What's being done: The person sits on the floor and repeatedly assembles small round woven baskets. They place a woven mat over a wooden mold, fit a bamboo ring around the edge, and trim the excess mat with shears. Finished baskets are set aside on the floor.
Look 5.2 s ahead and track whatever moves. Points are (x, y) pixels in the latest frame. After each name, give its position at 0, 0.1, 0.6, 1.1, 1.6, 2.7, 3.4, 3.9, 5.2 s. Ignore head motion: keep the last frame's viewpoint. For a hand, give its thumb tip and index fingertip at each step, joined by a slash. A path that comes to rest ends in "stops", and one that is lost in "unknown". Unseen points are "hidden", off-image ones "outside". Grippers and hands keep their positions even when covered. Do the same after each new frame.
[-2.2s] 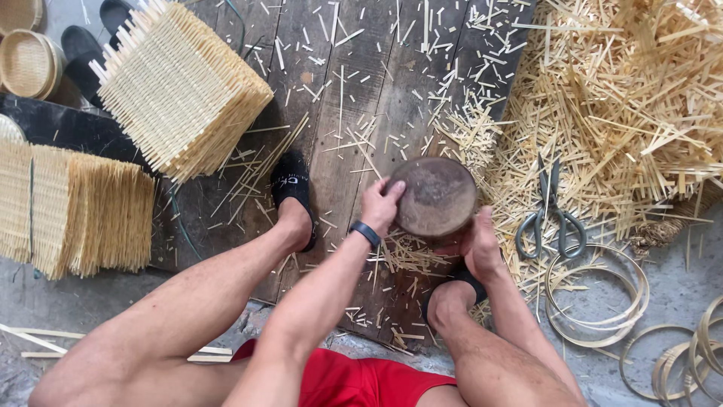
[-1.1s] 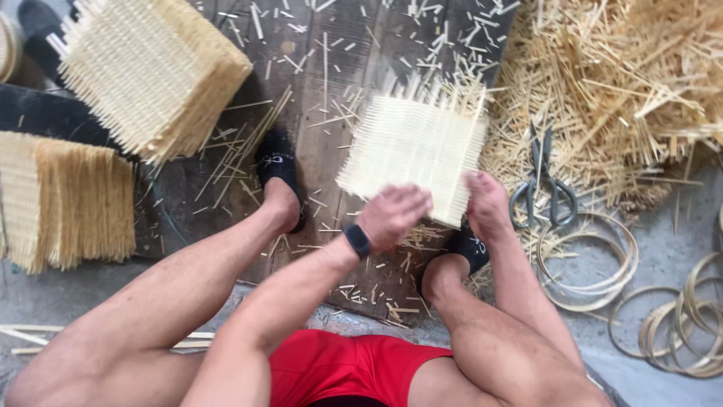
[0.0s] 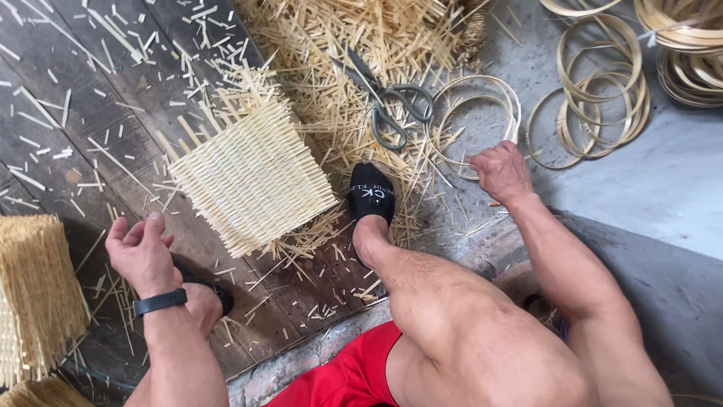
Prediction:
woven bamboo mat: (253, 175) (253, 175) (253, 175) (253, 175) (253, 175) (253, 175) (253, 175) (253, 175) (268, 165)
thin bamboo ring: (477, 122) (491, 121) (290, 238) (292, 295) (248, 272) (220, 217) (247, 182) (251, 176) (242, 174)
left hand: (157, 217)/(125, 219) (157, 216)/(124, 218) (220, 141)/(244, 132) (201, 183)/(231, 211) (176, 169)/(231, 191) (154, 188)/(184, 198) (220, 192)/(211, 190) (226, 186)/(218, 185) (238, 141)/(236, 133)
right hand: (477, 167)/(474, 166) (497, 161)/(490, 161) (398, 191)/(382, 185) (249, 224)/(251, 209) (208, 209)/(217, 172) (278, 111)/(279, 141) (295, 140)/(294, 134) (298, 137)/(300, 129) (277, 221)/(246, 189)

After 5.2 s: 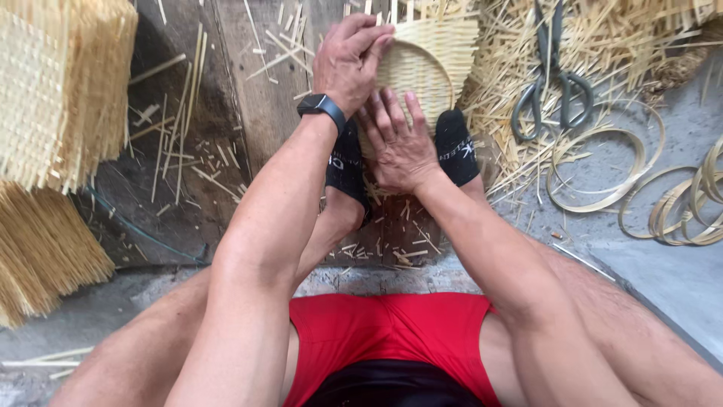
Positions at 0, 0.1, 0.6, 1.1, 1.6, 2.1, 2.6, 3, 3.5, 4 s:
round wooden mold: hidden hidden hidden (407, 42) (390, 82) (391, 97) (392, 97) (409, 104) (409, 105) (411, 99)
woven bamboo mat: (407, 90) (407, 85) (395, 92) (441, 70) (398, 90) (400, 99) (398, 100) (417, 107) (418, 108) (421, 102)
thin bamboo ring: (401, 95) (402, 91) (392, 98) (425, 57) (390, 86) (393, 97) (392, 97) (409, 104) (409, 105) (411, 99)
large metal shears: (550, 77) (550, 77) (550, 77) (550, 77) (545, 79) (542, 122) (499, 114) (489, 94) (473, 80) (477, 80)
left hand: (387, 42)/(388, 31) (388, 36)/(392, 29) (382, 30)/(378, 40) (402, 101)/(402, 98) (419, 95)/(362, 47) (403, 132)/(414, 58) (426, 119)/(383, 61) (422, 137)/(424, 70) (406, 143)/(438, 80) (432, 125)/(400, 62)
right hand: (373, 153)/(365, 103) (373, 139)/(375, 99) (412, 24)/(405, 31) (605, 124)/(604, 118) (524, 119)/(533, 107) (484, 150)/(480, 144) (483, 129)/(521, 116) (497, 101)/(519, 93) (488, 98)/(516, 88) (492, 92)/(513, 86)

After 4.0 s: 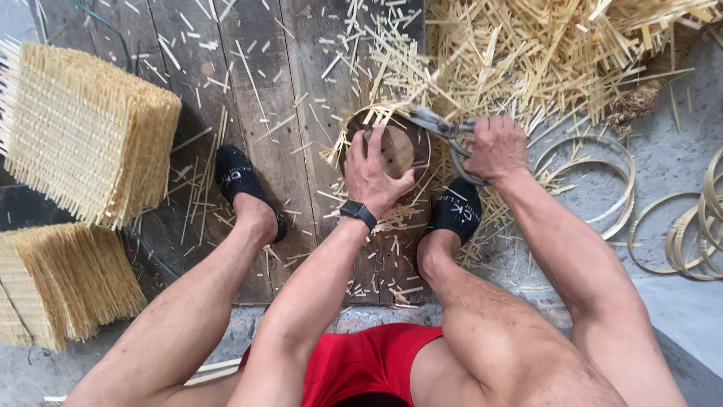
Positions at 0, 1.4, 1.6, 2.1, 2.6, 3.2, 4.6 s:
large metal shears: (452, 132) (457, 134) (446, 132) (455, 132) (458, 133) (443, 129) (510, 111)
left hand: (409, 172)/(373, 122) (413, 176)/(383, 124) (407, 186)/(403, 131) (396, 195)/(406, 137) (398, 185)/(400, 129) (375, 195)/(412, 155) (357, 155)/(348, 150)
right hand: (469, 141)/(487, 135) (471, 141)/(491, 131) (468, 145)/(490, 128) (478, 133)/(490, 131) (471, 140)/(491, 131) (464, 136)/(477, 127) (431, 168)/(432, 170)

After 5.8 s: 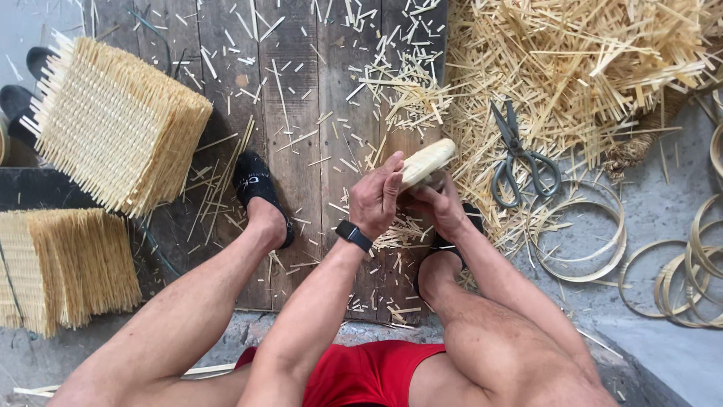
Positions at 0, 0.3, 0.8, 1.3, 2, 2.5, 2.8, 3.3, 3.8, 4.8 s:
round wooden mold: (427, 181) (423, 197) (435, 196) (386, 170) (388, 163) (387, 162) (386, 160) (383, 198) hidden hidden
woven bamboo mat: (425, 163) (366, 160) outside stops
thin bamboo ring: (425, 165) (366, 160) outside stops
woven bamboo mat: hidden hidden hidden hidden (107, 105) (144, 109) (133, 104) (355, 111) (383, 168) (387, 172)
thin bamboo ring: (576, 224) (576, 224) (576, 224) (576, 224) (576, 224) (576, 224) (576, 224) (576, 224) (576, 224) (638, 240)
small stack of woven mats: (113, 124) (113, 124) (113, 124) (113, 124) (117, 108) (141, 117) (136, 118) (142, 130) stops
left hand: (399, 176)/(399, 155) (324, 147)/(324, 146) (344, 115)/(348, 119) (323, 154)/(308, 126) (181, 118)/(176, 120) (197, 159)/(146, 120) (179, 154)/(155, 127) (334, 180)/(354, 158) (341, 174)/(338, 167) (384, 132)/(378, 115)
right hand: (414, 185)/(408, 169) (441, 200)/(427, 183) (456, 201)/(440, 190) (417, 179)/(409, 180) (431, 181)/(424, 191) (430, 182)/(423, 192) (432, 182)/(424, 191) (467, 171)/(447, 161) (425, 182)/(429, 178) (709, 191)/(705, 191)

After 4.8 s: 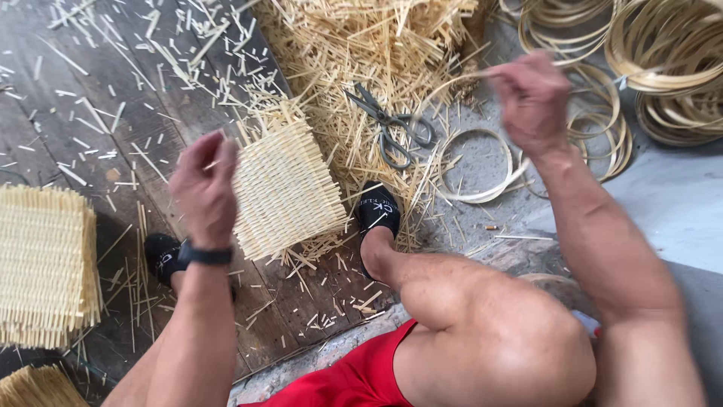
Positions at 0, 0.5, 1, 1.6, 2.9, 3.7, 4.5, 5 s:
woven bamboo mat: (282, 189) (282, 189) (282, 189) (282, 189) (282, 189) (284, 171) (287, 186) (265, 145)
thin bamboo ring: (471, 133) (349, 234) (249, 194) (263, 177) (275, 181) (276, 180) (279, 183) (259, 150)
left hand: (229, 147)/(221, 137) (213, 136)/(258, 195) (174, 146)/(195, 162) (229, 182)/(223, 177) (245, 192)/(240, 187) (268, 150)/(264, 140) (268, 148)/(270, 153) (273, 176)/(268, 168)
right hand: (493, 73)/(492, 74) (257, 183)/(269, 182) (294, 98)/(303, 129) (311, 150)/(315, 144) (319, 158)/(323, 149) (293, 228)/(270, 193) (285, 143)/(298, 156) (419, 115)/(437, 115)

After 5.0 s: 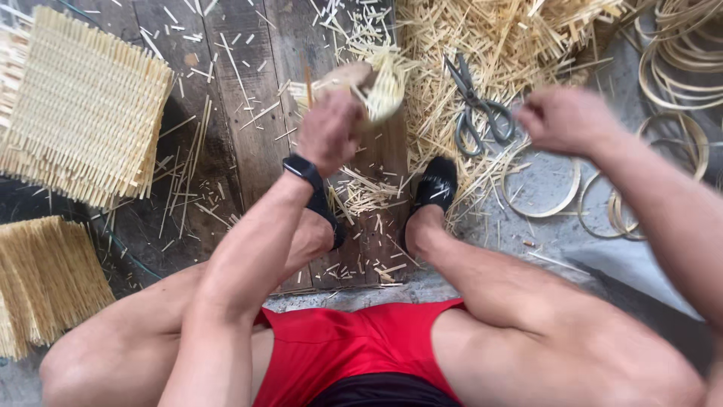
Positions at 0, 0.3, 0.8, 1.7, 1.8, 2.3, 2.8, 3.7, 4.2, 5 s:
round wooden mold: (345, 86) (348, 121) (360, 120) (368, 132) (366, 135) (367, 136) (371, 136) (360, 134) stops
large metal shears: (474, 105) (470, 102) (486, 137) (425, 119) (429, 118) (430, 116) (420, 119) (419, 119) (427, 118) (430, 118)
woven bamboo mat: (364, 93) (348, 121) (360, 120) (366, 131) (366, 134) (366, 135) (369, 136) (358, 132) stops
thin bamboo ring: (361, 96) (348, 121) (360, 120) (368, 132) (366, 135) (367, 136) (371, 136) (360, 134) stops
left hand: (351, 127)/(353, 117) (350, 163)/(349, 149) (380, 154)/(361, 93) (379, 166)/(371, 107) (375, 168)/(374, 109) (392, 153)/(355, 105) (392, 158)/(375, 106) (381, 171)/(375, 112) (378, 164)/(359, 107) (379, 162)/(356, 105)
right hand: (520, 118)/(535, 124) (466, 132)/(486, 108) (464, 160)/(482, 161) (446, 123)/(457, 117) (444, 122)/(459, 118) (442, 133)/(463, 116) (440, 133)/(458, 121) (441, 129)/(452, 124) (438, 125)/(452, 113) (439, 126)/(452, 117)

